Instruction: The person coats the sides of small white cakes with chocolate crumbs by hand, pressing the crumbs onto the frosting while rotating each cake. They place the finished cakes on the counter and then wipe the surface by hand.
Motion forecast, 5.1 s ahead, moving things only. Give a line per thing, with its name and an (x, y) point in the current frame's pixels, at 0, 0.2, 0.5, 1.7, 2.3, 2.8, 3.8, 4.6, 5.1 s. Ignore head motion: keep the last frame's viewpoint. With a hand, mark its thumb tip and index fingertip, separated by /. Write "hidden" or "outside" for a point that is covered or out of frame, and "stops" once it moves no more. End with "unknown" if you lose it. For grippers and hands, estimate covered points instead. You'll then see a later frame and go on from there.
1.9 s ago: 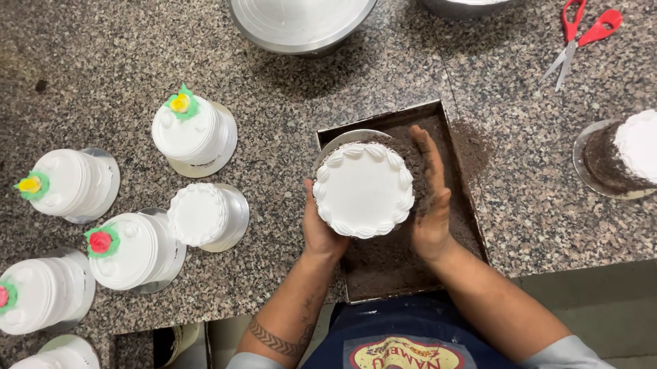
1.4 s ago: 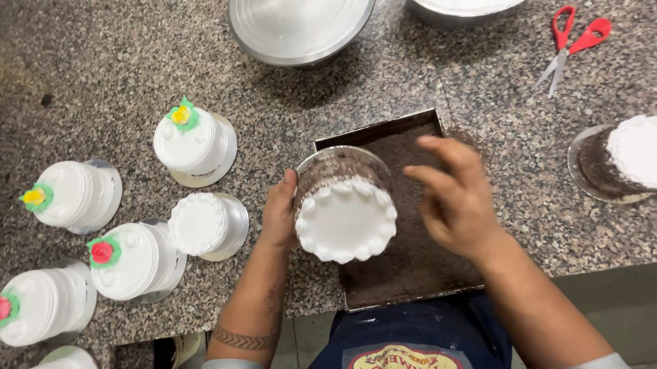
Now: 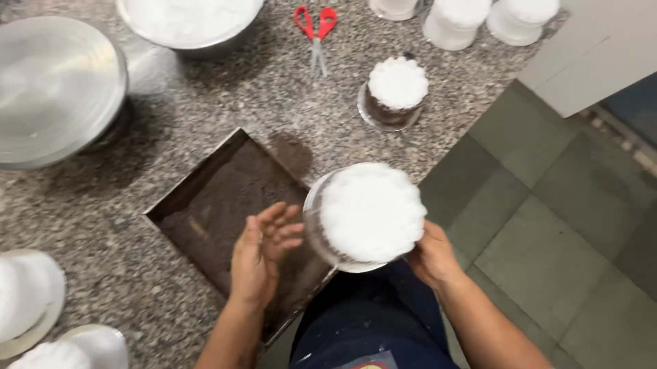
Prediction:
small white cake with piped rim and crumb-coated sides: (366, 214) (489, 190) (520, 150) hidden hidden hidden hidden hidden hidden
small white cake with piped rim: (74, 354) (74, 354) (74, 354) (74, 354) (74, 354) (96, 335) outside (123, 353) (186, 290)
left hand: (248, 219)/(282, 205) (251, 226)/(252, 217) (257, 249)/(253, 241) outside outside outside outside outside/(101, 360) (137, 315)/(155, 282)
right hand: (409, 224)/(395, 212) (518, 213)/(503, 204) (544, 175)/(532, 171) (382, 227)/(370, 221) (157, 302)/(131, 304) (155, 288)/(126, 299) (260, 200)/(247, 193) (295, 268)/(272, 245) (278, 239)/(266, 226)

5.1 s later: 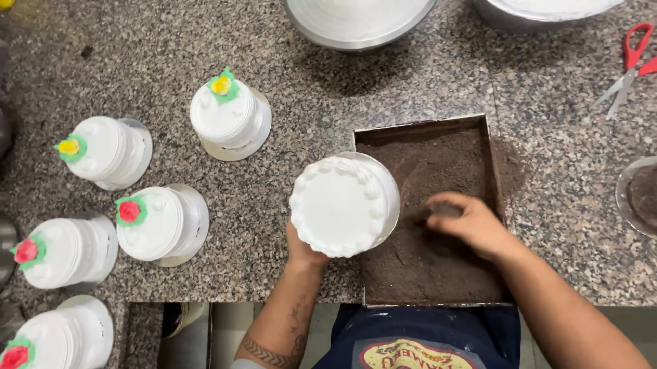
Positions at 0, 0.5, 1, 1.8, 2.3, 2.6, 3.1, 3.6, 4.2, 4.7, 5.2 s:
small white cake with piped rim: (343, 205) (376, 215) (387, 228) (380, 198) (375, 185) (355, 180) (372, 193) (385, 199) (374, 213) (367, 202) (357, 197)
left hand: (301, 196)/(322, 181) (326, 190)/(365, 183) (340, 190)/(375, 193) (331, 172)/(366, 167) (318, 157)/(353, 152) (319, 175)/(339, 159) (336, 190)/(356, 176) (335, 192)/(367, 178) (320, 169)/(352, 174) (324, 168)/(353, 170) (318, 176)/(346, 171)
right hand: (433, 223)/(427, 203) (463, 171)/(434, 162) (459, 187)/(404, 177) (446, 185)/(436, 165) (426, 218)/(424, 185) (422, 271)/(414, 239) (496, 165)/(469, 162) (477, 177)/(431, 156) (473, 184)/(460, 160) (407, 234)/(397, 201) (445, 210)/(431, 200)

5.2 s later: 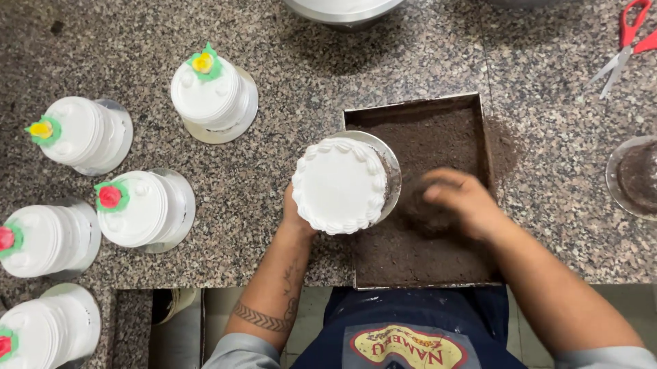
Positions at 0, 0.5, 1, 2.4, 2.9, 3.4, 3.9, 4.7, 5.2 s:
small white cake with piped rim: (344, 183) (361, 184) (370, 176) (375, 180) (341, 156) (335, 173) (353, 174) (375, 176) (370, 190)
left hand: (304, 163)/(333, 157) (316, 167)/(347, 157) (329, 164)/(353, 153) (311, 145)/(349, 142) (294, 149)/(321, 132) (299, 171)/(324, 154) (319, 180)/(337, 164) (329, 182)/(359, 166) (319, 171)/(360, 164)
right hand: (432, 193)/(419, 183) (450, 145)/(424, 134) (484, 151)/(446, 129) (434, 160)/(423, 135) (372, 242)/(353, 203) (417, 260)/(409, 216) (492, 149)/(471, 139) (464, 152)/(426, 132) (463, 168)/(401, 140)

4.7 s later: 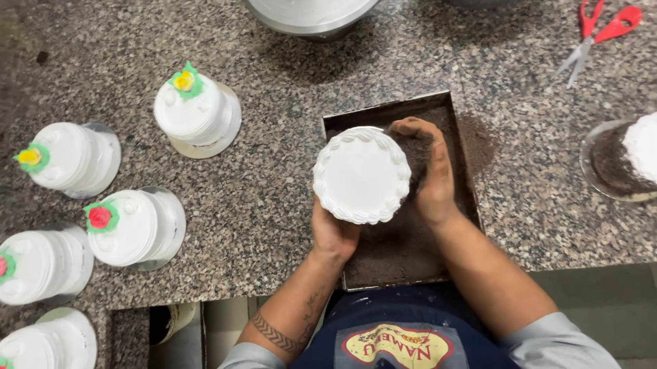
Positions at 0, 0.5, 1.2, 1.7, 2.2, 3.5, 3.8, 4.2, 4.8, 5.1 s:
small white cake with piped rim: (361, 175) (357, 190) (370, 202) (331, 189) (358, 199) (374, 172) (351, 171) (361, 173) (332, 162) (335, 171)
left hand: (316, 184)/(346, 166) (306, 174)/(346, 164) (312, 167)/(336, 171) (288, 171)/(320, 163) (318, 167)/(348, 166) (322, 147)/(357, 145) (301, 146)/(337, 139) (300, 136)/(332, 141) (292, 156)/(319, 139) (298, 164)/(323, 148)
right hand: (441, 145)/(404, 128) (438, 160)/(379, 138) (421, 182)/(406, 164) (407, 253)/(395, 234) (459, 139)/(439, 140) (422, 153)/(403, 150) (434, 162)/(421, 141) (421, 161)/(410, 138) (412, 226)/(409, 202) (464, 132)/(438, 127)

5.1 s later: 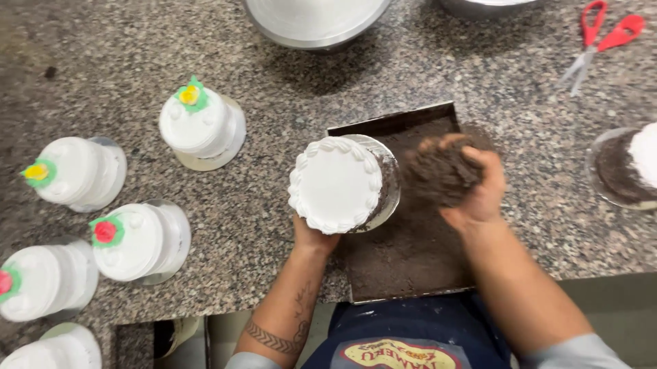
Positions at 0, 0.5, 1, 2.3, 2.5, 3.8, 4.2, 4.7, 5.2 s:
small white cake with piped rim: (341, 186) (373, 188) (371, 198) (346, 198) (359, 198) (369, 179) (368, 192) (339, 173) (341, 186)
left hand: (304, 178)/(329, 162) (333, 186)/(358, 175) (321, 175)/(359, 168) (302, 174)/(332, 172) (316, 173)/(348, 171) (322, 164)/(353, 156) (308, 157)/(343, 158) (298, 166)/(323, 152) (301, 184)/(325, 167)
right hand: (471, 151)/(444, 145) (458, 166)/(423, 147) (456, 170)/(401, 146) (459, 172)/(439, 166) (476, 153)/(451, 150) (426, 173)/(409, 166) (437, 176)/(420, 151) (401, 284)/(383, 257) (470, 148)/(443, 155)

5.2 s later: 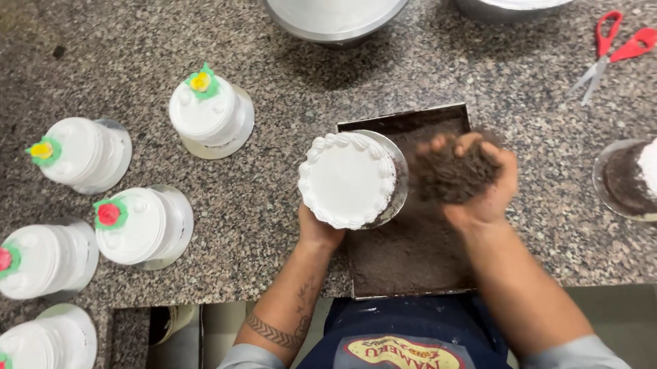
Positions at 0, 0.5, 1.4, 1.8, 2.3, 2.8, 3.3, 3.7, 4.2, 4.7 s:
small white cake with piped rim: (350, 180) (381, 187) (367, 200) (355, 198) (365, 204) (377, 209) (380, 212) (369, 171) (361, 180) (359, 149)
left hand: (311, 176)/(334, 160) (340, 181)/(366, 171) (324, 148)/(349, 161) (317, 158)/(345, 166) (329, 163)/(357, 170) (341, 167)/(368, 177) (350, 163)/(374, 177) (325, 162)/(355, 152) (306, 139)/(341, 145) (310, 155)/(336, 140)
right hand: (486, 146)/(457, 152) (472, 161)/(440, 143) (434, 179)/(418, 154) (416, 258)/(413, 228) (499, 154)/(467, 157) (460, 177)/(424, 161) (450, 150)/(421, 149) (430, 168)/(416, 159) (444, 175)/(428, 147) (406, 230)/(401, 196)

